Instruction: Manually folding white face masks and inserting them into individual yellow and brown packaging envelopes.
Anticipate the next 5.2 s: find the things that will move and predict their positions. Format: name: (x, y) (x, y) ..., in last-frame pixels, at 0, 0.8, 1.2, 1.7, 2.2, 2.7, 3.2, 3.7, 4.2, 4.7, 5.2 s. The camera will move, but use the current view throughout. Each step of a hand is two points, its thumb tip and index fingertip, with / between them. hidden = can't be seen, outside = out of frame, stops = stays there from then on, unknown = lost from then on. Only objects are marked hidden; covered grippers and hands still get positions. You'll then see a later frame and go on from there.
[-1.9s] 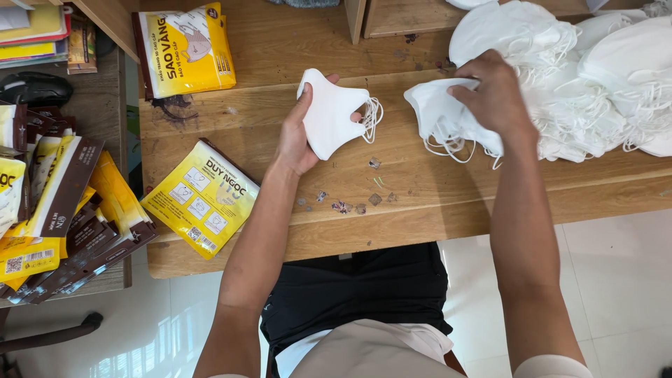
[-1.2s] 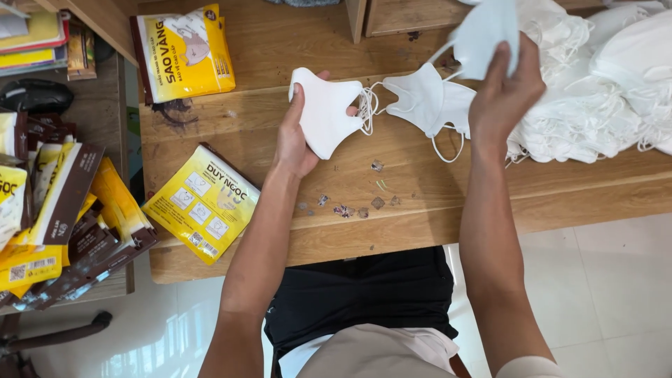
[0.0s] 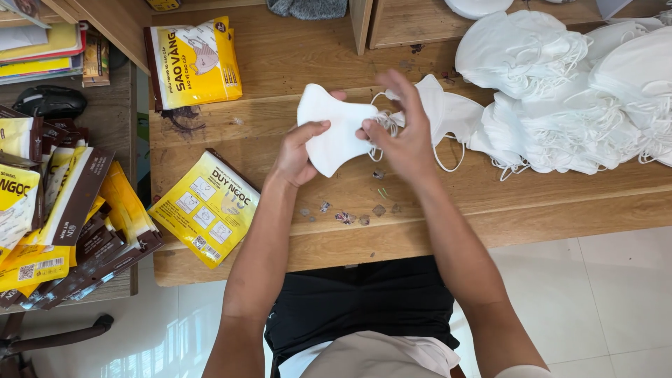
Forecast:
stack of white face masks: (333, 129) (333, 132) (313, 121) (322, 124) (321, 122) (323, 120) (324, 122) (329, 121) (322, 104) (323, 127) (328, 127)
white face mask: (433, 103) (433, 103) (411, 103) (428, 103) (439, 101) (444, 90) (441, 95) (461, 93) (342, 109) (328, 134) (333, 129)
left hand: (337, 113)/(343, 99) (333, 117)/(347, 102) (307, 107)/(324, 81) (324, 121)/(339, 88) (295, 90)/(334, 85) (266, 91)/(315, 63) (274, 90)/(317, 65) (282, 91)/(328, 69) (300, 100)/(333, 73) (287, 94)/(338, 73) (295, 93)/(345, 77)
right hand: (366, 123)/(391, 70) (361, 128)/(356, 109) (410, 104)/(420, 81) (420, 119)/(448, 72) (456, 80)/(462, 71) (479, 71)/(480, 75) (477, 79)/(477, 71) (484, 80)/(487, 64) (320, 119)/(326, 94) (356, 118)/(358, 84) (364, 98)/(365, 96)

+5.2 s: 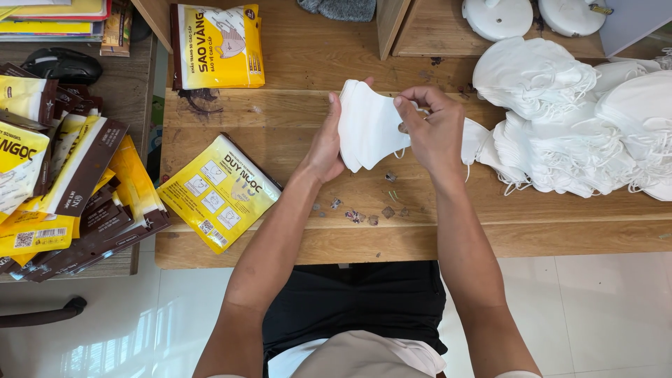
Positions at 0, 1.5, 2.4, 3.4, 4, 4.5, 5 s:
stack of white face masks: (355, 124) (359, 127) (348, 121) (341, 130) (347, 134) (350, 134) (349, 124)
white face mask: (472, 139) (472, 139) (472, 139) (472, 139) (472, 139) (472, 139) (452, 132)
left hand: (330, 87)/(377, 77) (326, 89)/(372, 78) (346, 114)/(356, 80) (354, 108)/(362, 101) (366, 128)/(366, 89) (353, 140)/(357, 116) (351, 127)/(354, 77)
right hand: (393, 100)/(394, 98) (385, 105)/(383, 108) (394, 128)/(403, 96) (338, 167)/(349, 142) (348, 168)/(350, 103) (344, 179)/(358, 95) (456, 139)/(468, 109)

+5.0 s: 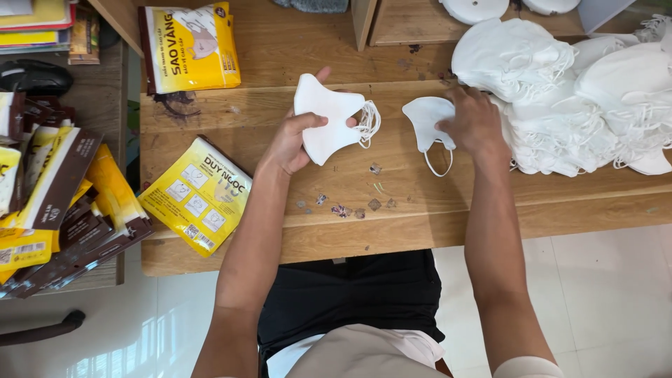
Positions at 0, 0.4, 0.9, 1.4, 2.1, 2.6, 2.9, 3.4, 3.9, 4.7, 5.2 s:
stack of white face masks: (326, 118) (322, 111) (310, 109) (328, 104) (321, 104) (330, 118) (334, 121) (326, 120) (319, 116) stops
white face mask: (430, 120) (434, 70) (335, 96) hidden hidden hidden hidden hidden hidden hidden hidden
left hand: (327, 121)/(328, 70) (325, 113)/(319, 67) (327, 109)/(326, 93) (285, 76)/(328, 64) (325, 107)/(326, 68) (326, 132)/(334, 76) (332, 137)/(340, 79) (324, 131)/(345, 70) (308, 122)/(325, 63) (308, 123)/(328, 72) (311, 125)/(331, 70)
right hand: (438, 126)/(448, 96) (453, 72)/(451, 66) (331, 128)/(322, 108) (323, 134)/(315, 113) (323, 135)/(319, 120) (374, 115)/(370, 78) (360, 133)/(358, 87) (384, 114)/(370, 83) (375, 103)/(371, 90) (368, 117)/(362, 91) (369, 115)/(362, 98)

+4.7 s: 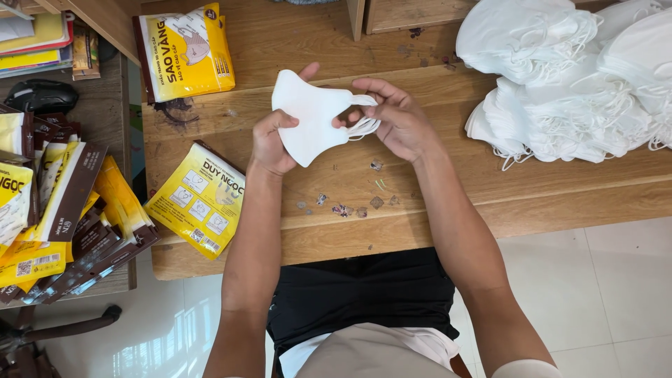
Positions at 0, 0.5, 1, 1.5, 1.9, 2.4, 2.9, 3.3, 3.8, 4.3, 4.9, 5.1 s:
stack of white face masks: (309, 116) (312, 115) (322, 114) (318, 115) (324, 115) (320, 112) (317, 110) (305, 111) (305, 103) (301, 103) (321, 120) (322, 122)
white face mask: hidden hidden (504, 25) (505, 22) outside (383, 57) (401, 47) (319, 86) hidden hidden hidden hidden
left hand: (296, 123)/(317, 67) (300, 125)/(320, 65) (319, 121)/(334, 84) (313, 113)/(329, 79) (318, 108)/(337, 81) (312, 88)/(335, 76) (274, 69)/(335, 69) (268, 74)/(320, 67) (259, 75)/(312, 68) (306, 96)/(311, 69) (327, 114)/(332, 83) (324, 124)/(335, 86)
right hand: (362, 111)/(353, 84) (364, 108)/(356, 91) (525, 59)/(528, 41) (457, 60)/(478, 52) (520, 2)/outside (408, 81)/(416, 74) (416, 73)/(410, 63) (326, 126)/(311, 106) (316, 138)/(293, 118) (307, 178)/(291, 121) (350, 106)/(352, 74) (350, 120)/(345, 90)

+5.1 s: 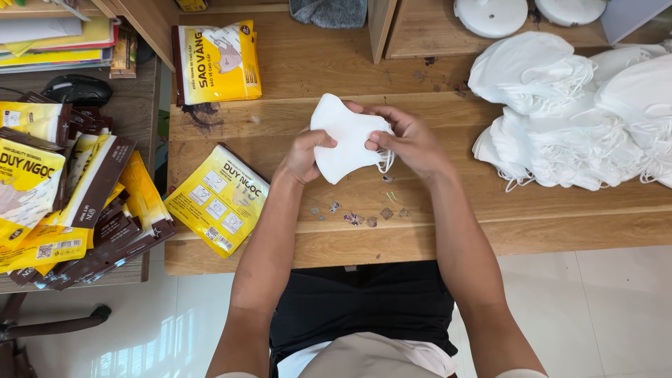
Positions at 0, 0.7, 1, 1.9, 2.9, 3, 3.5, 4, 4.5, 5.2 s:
stack of white face masks: (345, 136) (337, 131) (355, 142) (365, 119) (363, 122) (362, 122) (363, 124) (360, 116) (363, 117) (378, 106)
yellow and brown Duy Ngoc envelope: (217, 200) (217, 200) (217, 200) (217, 200) (217, 200) (217, 200) (217, 200) (217, 200) (217, 200) (231, 193)
left hand: (350, 138)/(361, 104) (337, 139)/(354, 95) (350, 161)/(373, 122) (363, 130)/(361, 113) (368, 136)/(363, 128) (366, 136)/(361, 127) (371, 139)/(363, 129) (366, 125)/(357, 124) (371, 123)/(362, 124) (253, 181)/(264, 171)
right hand: (370, 136)/(368, 109) (385, 127)/(379, 106) (368, 147)/(366, 107) (372, 125)/(376, 121) (370, 125)/(373, 96) (370, 124)/(374, 95) (372, 127)/(361, 107) (365, 136)/(389, 90) (365, 123)/(369, 113) (381, 107)/(387, 99)

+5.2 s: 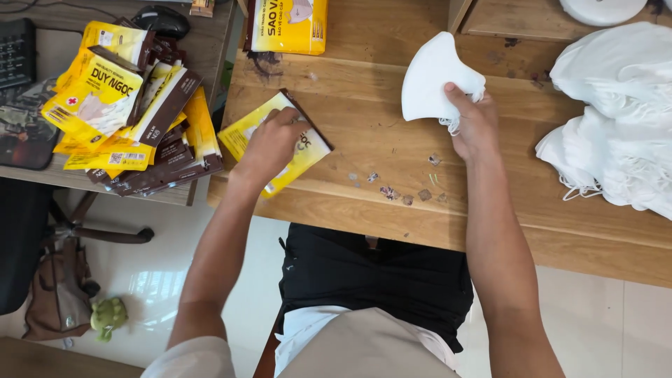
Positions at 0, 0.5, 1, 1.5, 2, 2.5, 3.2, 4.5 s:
stack of white face masks: (439, 82) (447, 79) (451, 77) (420, 86) (425, 85) (446, 75) (414, 112) (410, 145)
yellow and brown Duy Ngoc envelope: (275, 143) (292, 161) (371, 125) (404, 117) (398, 119) (392, 107) (357, 122) (370, 94)
left hand: (297, 136)/(309, 129) (301, 142)/(298, 134) (349, 119)/(340, 113) (370, 124)/(363, 91) (373, 131)/(371, 102) (368, 130)/(377, 131) (377, 117)/(382, 110) (396, 113)/(395, 114)
right hand: (442, 82)/(451, 76) (455, 82)/(457, 75) (458, 83)/(458, 75) (427, 92)/(426, 86) (430, 90)/(428, 87) (453, 83)/(452, 74) (419, 115)/(417, 109) (402, 136)/(422, 120)

